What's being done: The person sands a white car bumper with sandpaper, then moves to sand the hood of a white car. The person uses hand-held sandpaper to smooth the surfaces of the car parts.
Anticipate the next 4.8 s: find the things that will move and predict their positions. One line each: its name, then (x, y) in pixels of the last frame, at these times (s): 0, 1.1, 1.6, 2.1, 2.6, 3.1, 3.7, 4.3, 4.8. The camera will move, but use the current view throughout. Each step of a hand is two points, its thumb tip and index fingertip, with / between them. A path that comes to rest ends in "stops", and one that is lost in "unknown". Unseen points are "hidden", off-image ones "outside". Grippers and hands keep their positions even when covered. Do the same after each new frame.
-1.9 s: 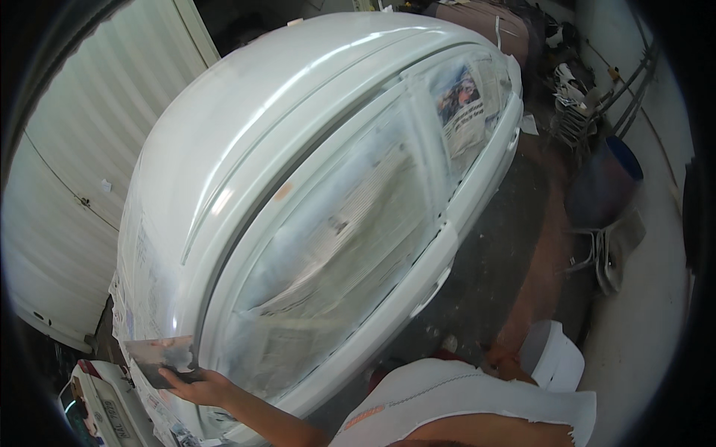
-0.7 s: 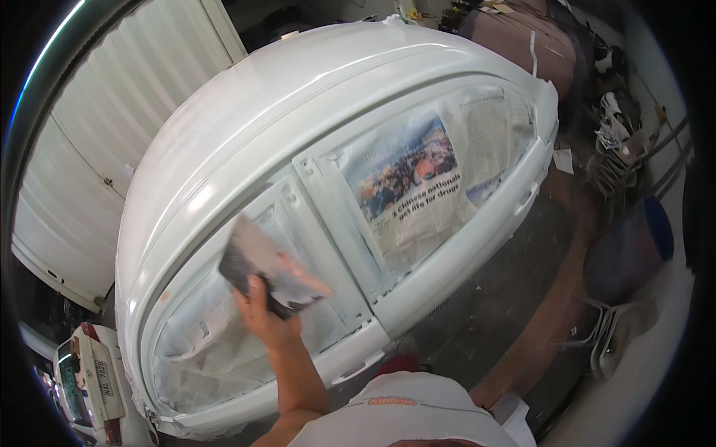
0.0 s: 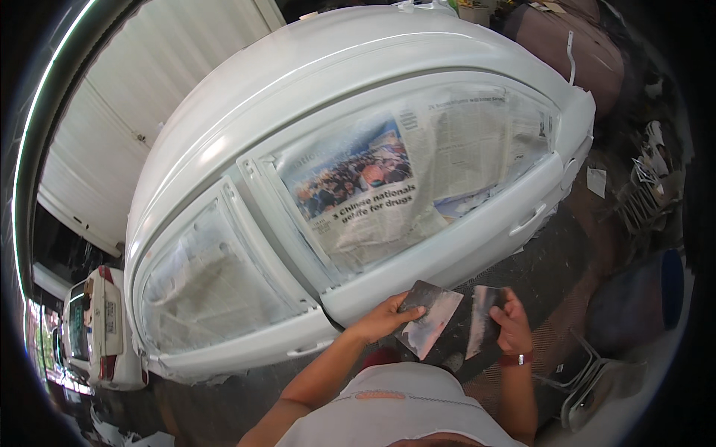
metal putty spreader with pink filler: (428, 317) (484, 287) (501, 314) (521, 307) (517, 324) (552, 373) (574, 426) (620, 396) (601, 433)
metal putty spreader with pink filler: (484, 320) (528, 312) (524, 334) (535, 330) (540, 346) (565, 397) outside (596, 431) outside
left hand: (422, 307)/(426, 294) (482, 285)/(472, 269) (503, 307)/(499, 293) (527, 326)/(518, 307) (516, 350)/(515, 343) (536, 398)/(542, 388) (575, 427)/(581, 419) (615, 403)/(618, 396) (601, 431)/(599, 429)
right hand: (491, 311)/(495, 294) (531, 320)/(528, 293) (540, 321)/(536, 306) (548, 329)/(543, 326) (550, 346)/(555, 342) (568, 400)/(578, 393) outside (595, 435)/(598, 432) unknown

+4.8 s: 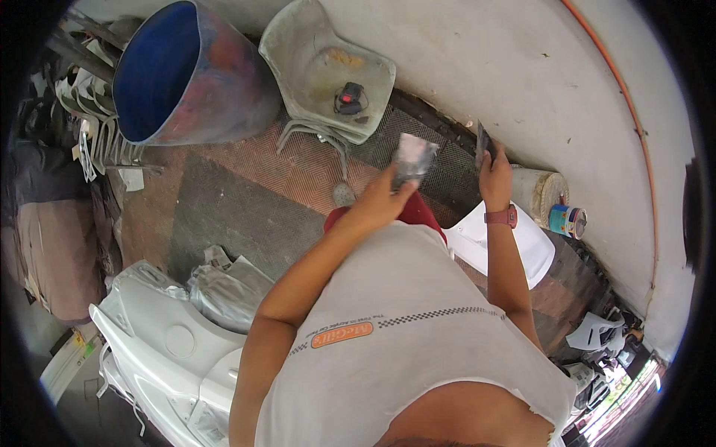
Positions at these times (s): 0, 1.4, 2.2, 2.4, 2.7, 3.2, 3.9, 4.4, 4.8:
metal putty spreader with pink filler: (414, 161) (309, 259) (308, 383) (317, 397) (326, 410) (373, 416) (468, 407) (500, 392) (514, 390)
metal putty spreader with pink filler: (484, 145) (332, 222) (296, 378) (303, 393) (303, 397) (345, 418) (451, 419) (495, 402) (510, 410)
left hand: (411, 181)/(403, 164) (327, 250)/(306, 237) (306, 398)/(296, 378) (318, 399)/(320, 397) (323, 411)/(324, 408) (368, 419)/(372, 412) (461, 413)/(467, 406) (490, 401)/(493, 395) (513, 395)/(513, 386)
right hand: (483, 152)/(489, 137) (319, 203)/(309, 187) (287, 383)/(285, 378) (294, 400)/(301, 397) (296, 404)/(305, 398) (346, 423)/(345, 419) (454, 422)/(452, 420) (496, 407)/(495, 403) (510, 414)/(510, 411)

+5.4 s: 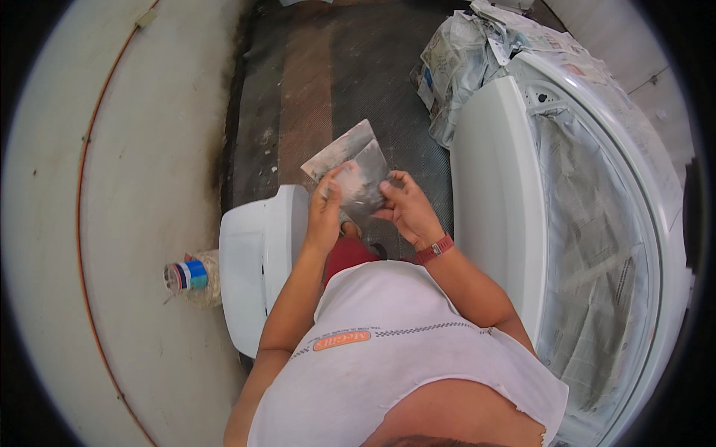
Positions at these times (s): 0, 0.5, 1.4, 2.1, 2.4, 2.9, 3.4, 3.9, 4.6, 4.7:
metal putty spreader with pink filler: (336, 155) (277, 108) (281, 88) (291, 70) (287, 71) (289, 60) (285, 59) (289, 61) (293, 70) (288, 69)
metal putty spreader with pink filler: (362, 183) (332, 102) (288, 59) (305, 49) (307, 35) (320, 43) (315, 59) (308, 50) (322, 71) (325, 63)
left hand: (343, 181)/(339, 159) (276, 120)/(259, 100) (300, 82)/(287, 75) (314, 61)/(301, 62) (311, 66)/(295, 68) (295, 57)/(283, 59) (298, 56)/(294, 62) (310, 56)/(305, 63) (310, 67)/(293, 72) (302, 70)/(284, 74)
right hand: (391, 176)/(383, 175) (325, 90)/(322, 93) (291, 52)/(292, 47) (306, 43)/(304, 38) (304, 34)/(303, 29) (320, 34)/(310, 46) (314, 44)/(312, 42) (309, 40)/(308, 40) (320, 51)/(308, 63) (322, 51)/(312, 65)

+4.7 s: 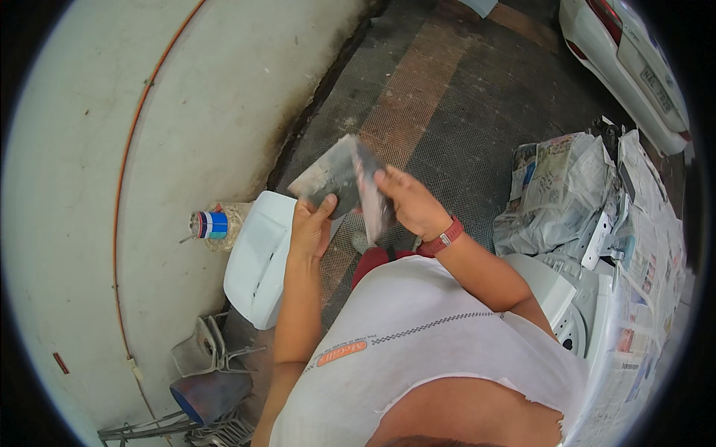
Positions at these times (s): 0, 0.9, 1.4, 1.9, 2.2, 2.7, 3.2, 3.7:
metal putty spreader with pink filler: (328, 177) (326, 208) (324, 181) (371, 195) (381, 201) (344, 143) (309, 83) (286, 66)
metal putty spreader with pink filler: (373, 192) (353, 188) (399, 208) (434, 188) (391, 149) (399, 136) (345, 73) (298, 49)
left hand: (337, 195)/(326, 172) (352, 212)/(341, 198) (327, 190)/(323, 180) (364, 206)/(351, 186) (373, 202)/(372, 196) (329, 143)/(331, 141) (297, 85)/(300, 86) (290, 63)/(289, 64)
right hand: (374, 179)/(362, 178) (358, 195)/(363, 168) (398, 208)/(389, 194) (435, 173)/(429, 161) (400, 175)/(399, 175) (409, 140)/(404, 147) (352, 74)/(357, 81) (301, 45)/(301, 45)

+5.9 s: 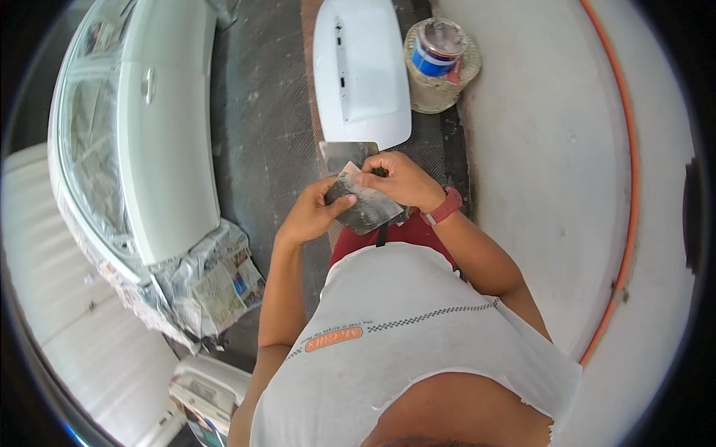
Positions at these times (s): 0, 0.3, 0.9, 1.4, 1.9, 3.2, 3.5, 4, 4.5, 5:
metal putty spreader with pink filler: (362, 202) (308, 218) (255, 323) (277, 338) (255, 348) (261, 359) (269, 353) (270, 358) (243, 365) (258, 370)
metal putty spreader with pink filler: (348, 154) (363, 187) (300, 290) (278, 316) (238, 325) (256, 334) (266, 345) (240, 348) (261, 350) (259, 345)
left hand: (354, 199)/(355, 185) (297, 222)/(294, 212) (257, 330)/(249, 320) (281, 343)/(278, 324) (264, 354)/(254, 342) (265, 364)/(258, 354) (271, 356)/(274, 343) (262, 372)/(259, 351) (262, 377)/(252, 360) (262, 373)/(244, 378)
right hand: (361, 182)/(365, 183) (372, 199)/(374, 195) (296, 288)/(279, 264) (266, 314)/(264, 302) (234, 329)/(235, 318) (247, 333)/(253, 333) (252, 345)/(245, 334) (243, 342)/(245, 341) (257, 343)/(255, 333) (239, 345)/(238, 335)

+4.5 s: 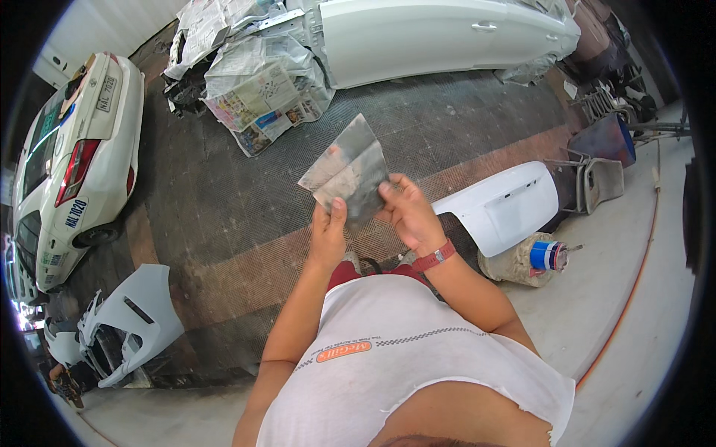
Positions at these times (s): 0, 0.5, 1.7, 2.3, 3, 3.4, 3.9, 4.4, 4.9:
metal putty spreader with pink filler: (336, 158) (345, 187) (348, 200) (344, 197) (351, 183) (345, 184) (355, 182) (363, 184) (351, 188)
metal putty spreader with pink filler: (356, 184) (414, 190) (397, 165) (385, 179) (415, 153) (390, 170) (381, 192) (410, 173) (389, 175)
left hand: (340, 198)/(333, 170) (338, 194)/(298, 159) (377, 215)/(363, 183) (360, 208)/(364, 188) (357, 197)/(355, 184) (368, 195)/(366, 191) (345, 186)/(364, 168) (364, 198)/(362, 177) (373, 200)/(370, 188)
right hand: (391, 181)/(385, 174) (414, 161)/(405, 154) (392, 162)/(405, 139) (376, 180)/(386, 159) (422, 145)/(417, 142) (390, 159)/(402, 147) (380, 181)/(384, 167) (418, 157)/(411, 168) (398, 160)/(407, 150)

